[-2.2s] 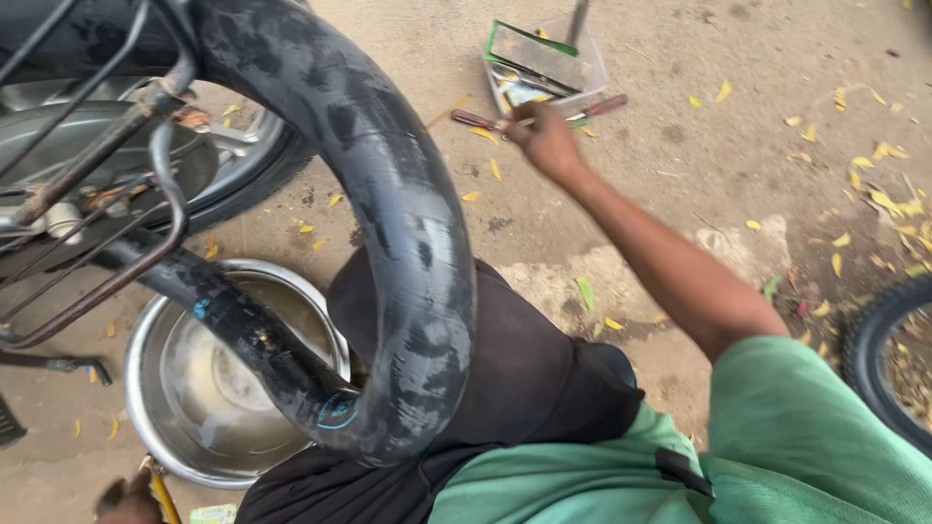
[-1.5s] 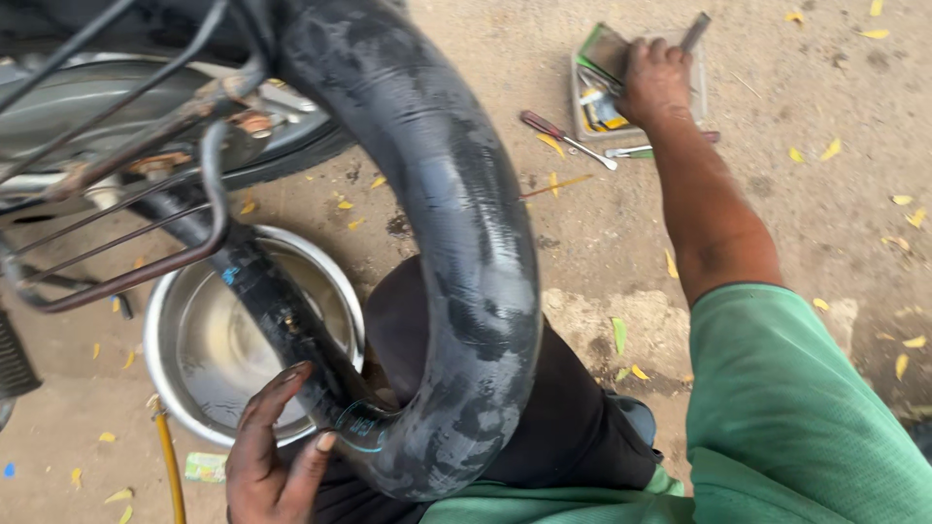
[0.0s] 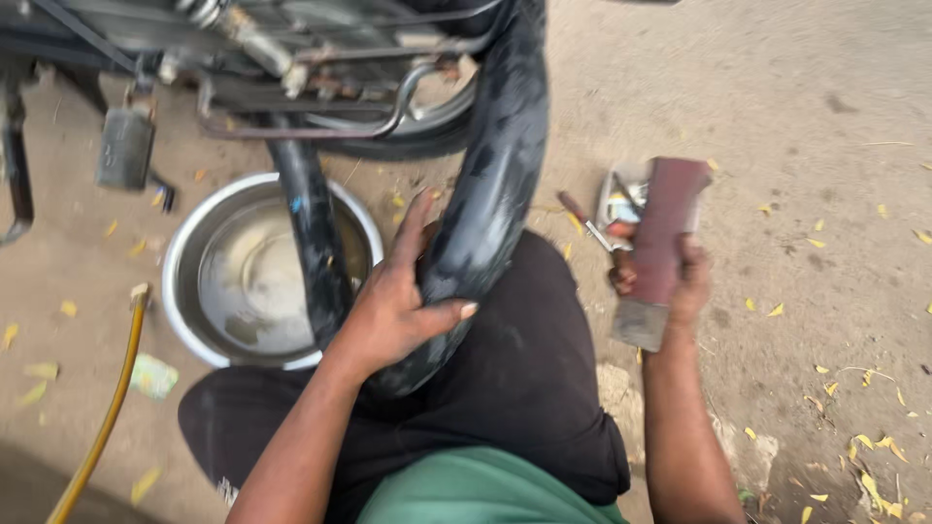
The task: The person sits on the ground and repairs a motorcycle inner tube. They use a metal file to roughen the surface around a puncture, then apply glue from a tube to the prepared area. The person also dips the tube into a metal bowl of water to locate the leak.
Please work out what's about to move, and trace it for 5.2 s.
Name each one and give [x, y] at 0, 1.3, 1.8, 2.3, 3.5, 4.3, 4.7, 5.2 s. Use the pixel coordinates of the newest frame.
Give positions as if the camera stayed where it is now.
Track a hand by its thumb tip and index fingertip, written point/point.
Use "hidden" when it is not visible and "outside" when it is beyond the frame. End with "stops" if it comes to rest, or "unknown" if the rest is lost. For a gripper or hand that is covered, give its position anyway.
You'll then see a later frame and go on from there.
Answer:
black rubber inner tube: [484, 218] [523, 214] [498, 248] [494, 227] [461, 214] [488, 225] [451, 217] [461, 224]
flat red sanding file with green tip: [661, 250] [557, 258] [558, 305] [576, 178] [502, 309] [640, 215] [594, 238] [557, 133]
thin brown twig: [617, 195] [617, 195] [617, 195] [568, 197] hidden hidden hidden hidden
left hand: [484, 304]/[435, 168] [497, 356]/[445, 261] [489, 371]/[440, 280] [479, 367]/[434, 275] [445, 364]/[405, 276] [509, 327]/[438, 216] [464, 287]/[434, 178] [468, 306]/[435, 187]
right hand: [681, 237]/[627, 222] [607, 246]/[567, 195] [548, 292]/[569, 248] [564, 201]/[589, 148] [499, 330]/[497, 269] [631, 190]/[631, 180] [581, 228]/[593, 183] [553, 74]/[578, 47]

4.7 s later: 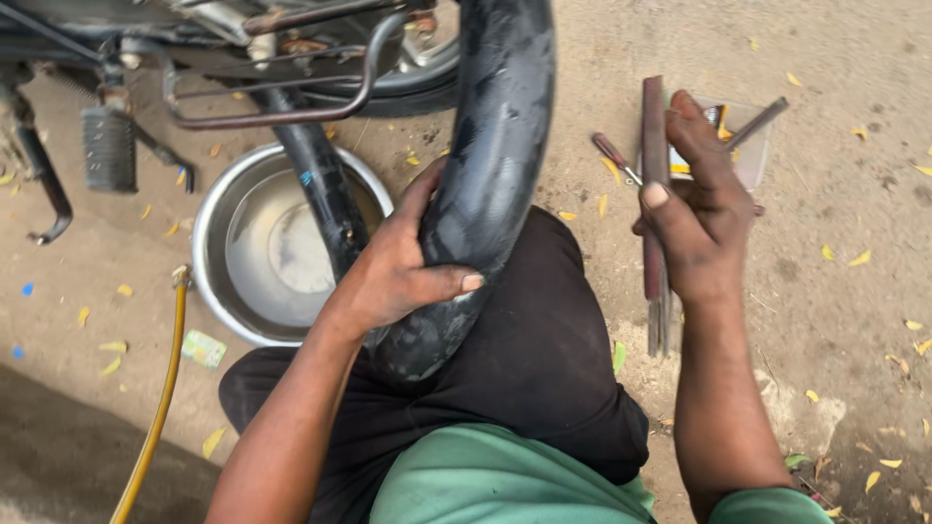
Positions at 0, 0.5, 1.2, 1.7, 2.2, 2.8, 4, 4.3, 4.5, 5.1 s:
black rubber inner tube: [484, 189] [493, 199] [489, 190] [503, 185] [499, 170] [503, 165] [496, 164] [489, 187] [490, 193] [508, 209]
flat red sanding file with green tip: [655, 215] [604, 86] [533, 173] [594, 89] [584, 251] [640, 65] [569, 225] [546, 256] [531, 276] [573, 91]
left hand: [484, 284]/[455, 150] [492, 301]/[458, 160] [496, 283]/[461, 149] [492, 285]/[460, 153] [491, 284]/[462, 146] [499, 280]/[459, 135] [489, 285]/[460, 143] [493, 285]/[455, 141] [481, 293]/[460, 161] [504, 305]/[471, 163]
right hand: [642, 198]/[663, 138] [600, 1]/outside [536, 140]/[567, 100] [603, 43]/[639, 16] [588, 157]/[610, 114] outside [570, 155]/[606, 108] unknown

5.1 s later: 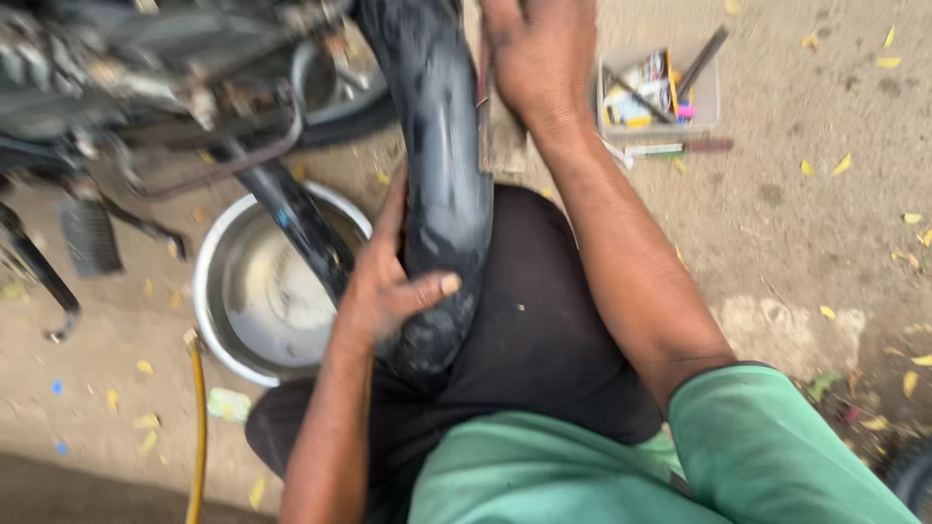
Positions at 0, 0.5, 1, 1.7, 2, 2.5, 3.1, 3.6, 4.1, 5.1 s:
black rubber inner tube: [447, 189] [449, 152] [434, 161] [432, 167] [431, 149] [442, 166] [435, 164] [433, 160] [437, 157] [472, 184]
flat red sanding file with green tip: [495, 65] [573, 150] [509, 76] [484, 162] [519, 229] [484, 194] [522, 31] [518, 96] [506, 244] [615, 126]
left hand: [459, 282]/[407, 153] [478, 248]/[412, 155] [448, 253]/[409, 155] [463, 265]/[422, 161] [461, 265]/[407, 151] [464, 257]/[419, 164] [470, 256]/[396, 151] [462, 266]/[396, 165] [465, 268]/[401, 159] [489, 286]/[430, 172]
right hand: [497, 16]/[521, 15] [579, 120]/[580, 91] outside [475, 118]/[498, 99] [503, 143]/[518, 101] [458, 134]/[472, 96] outside [486, 46]/outside [492, 136]/[504, 92] [651, 94]/[598, 103]

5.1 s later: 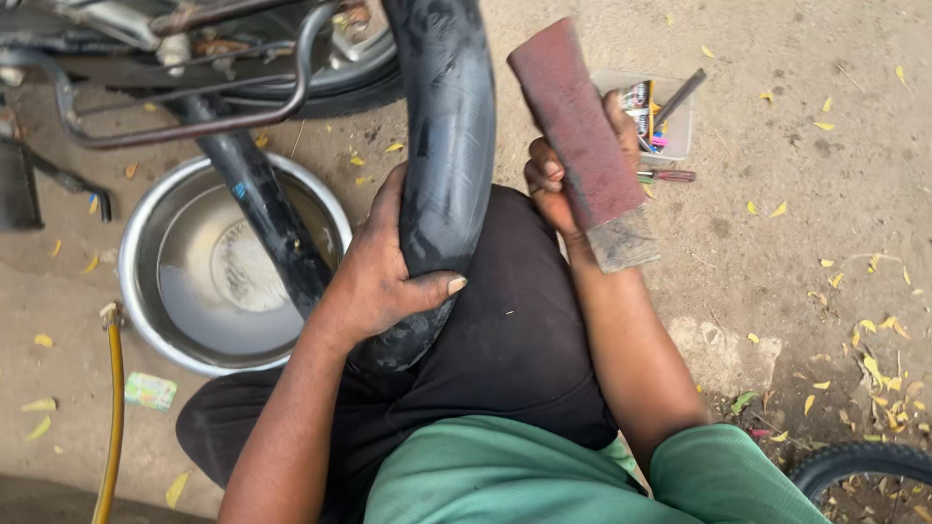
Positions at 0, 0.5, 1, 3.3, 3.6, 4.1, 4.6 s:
black rubber inner tube: [447, 182] [436, 176] [412, 161] [450, 211] [450, 211] [443, 174] [427, 169]
flat red sanding file with green tip: [582, 143] [554, 197] [513, 150] [590, 222] [582, 240] [567, 245] [526, 36]
left hand: [456, 289]/[401, 165] [449, 288]/[387, 152] [431, 280]/[369, 150] unknown
right hand: [618, 117]/[570, 117] [532, 192]/[556, 141] [475, 88]/[494, 42] [622, 189]/[597, 173] [617, 198]/[587, 188] [569, 214]/[579, 175] outside

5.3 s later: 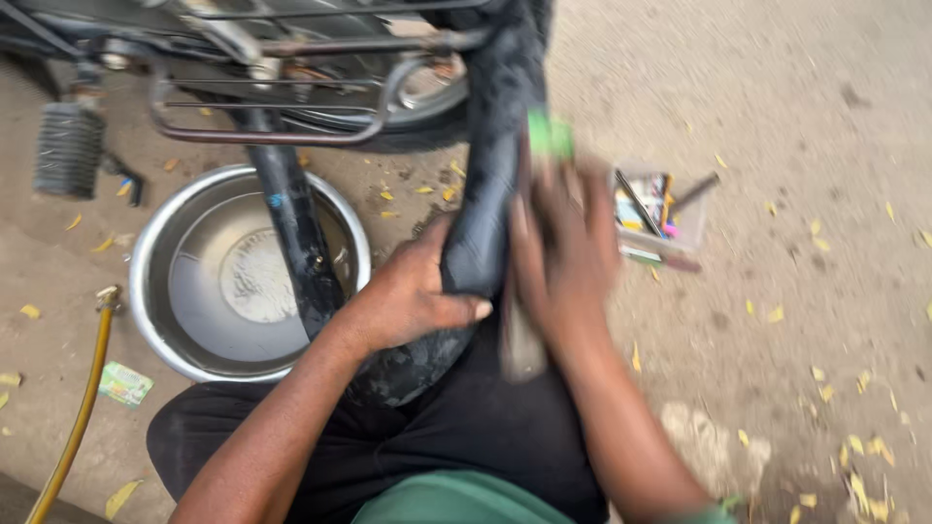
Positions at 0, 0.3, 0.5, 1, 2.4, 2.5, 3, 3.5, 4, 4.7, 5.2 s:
black rubber inner tube: [481, 218] [493, 202] [477, 218] [477, 226] [459, 228] [469, 229] [488, 231] [494, 242] [504, 229] [480, 241] [461, 231]
flat red sanding file with green tip: [529, 247] [589, 254] [526, 161] [522, 116] [508, 181] [521, 149] [619, 145] [639, 183] [576, 315] [578, 121] [598, 150]
left hand: [477, 306]/[459, 211] [479, 307]/[459, 208] [483, 310]/[467, 217] [482, 317]/[466, 220] [474, 327]/[452, 224] [471, 325]/[450, 220] [484, 332]/[459, 222] [489, 339]/[463, 229] [492, 336]/[459, 228] [486, 332]/[457, 224] [461, 325]/[430, 216]
right hand: [527, 192]/[549, 157] [582, 190]/[599, 152] [533, 150]/[555, 111] [533, 102]/[554, 56] [483, 152]/[518, 88] [520, 115]/[552, 56] [603, 108]/[635, 65] [616, 148]/[641, 106] [568, 237]/[583, 186] [569, 100]/[595, 66] [567, 111]/[600, 69]

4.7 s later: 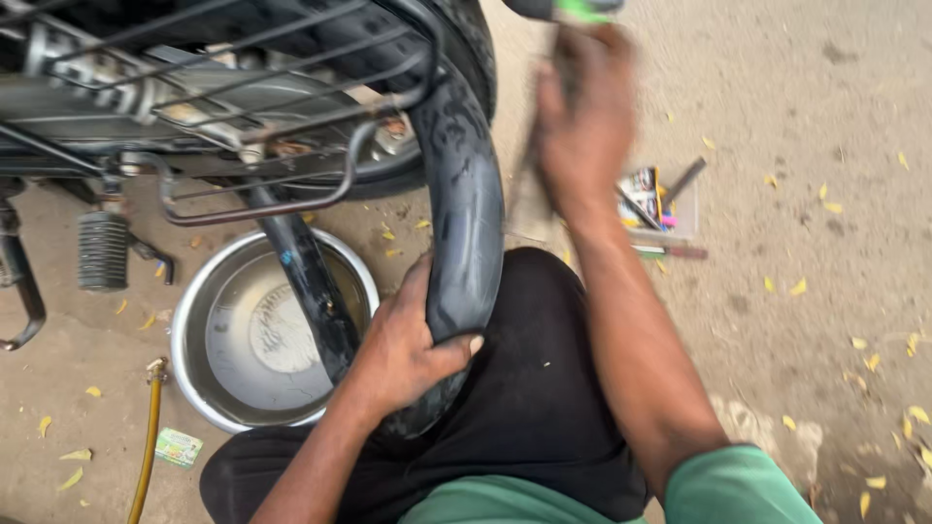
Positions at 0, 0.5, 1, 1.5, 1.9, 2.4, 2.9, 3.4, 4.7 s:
black rubber inner tube: [466, 247] [447, 240] [445, 231] [437, 240] [435, 242] [415, 236] [428, 247] [440, 258] [465, 254]
flat red sanding file with green tip: [550, 116] [567, 145] [565, 156] [492, 143] [489, 216] [471, 163] [481, 112] [526, 123] [529, 134]
left hand: [480, 337]/[444, 233] [455, 332]/[418, 227] [434, 331]/[416, 226] [456, 345]/[430, 233] [434, 334]/[419, 229] [422, 340]/[415, 232] [423, 346]/[415, 236] [429, 356]/[425, 238] [470, 351]/[431, 228]
right hand: [537, 97]/[561, 58] [530, 110]/[557, 64] [563, 146]/[581, 117] [487, 120]/[507, 75] [477, 185]/[491, 145] [478, 155]/[498, 109] [493, 81]/[509, 35] [524, 95]/[544, 50] [527, 102]/[545, 53]

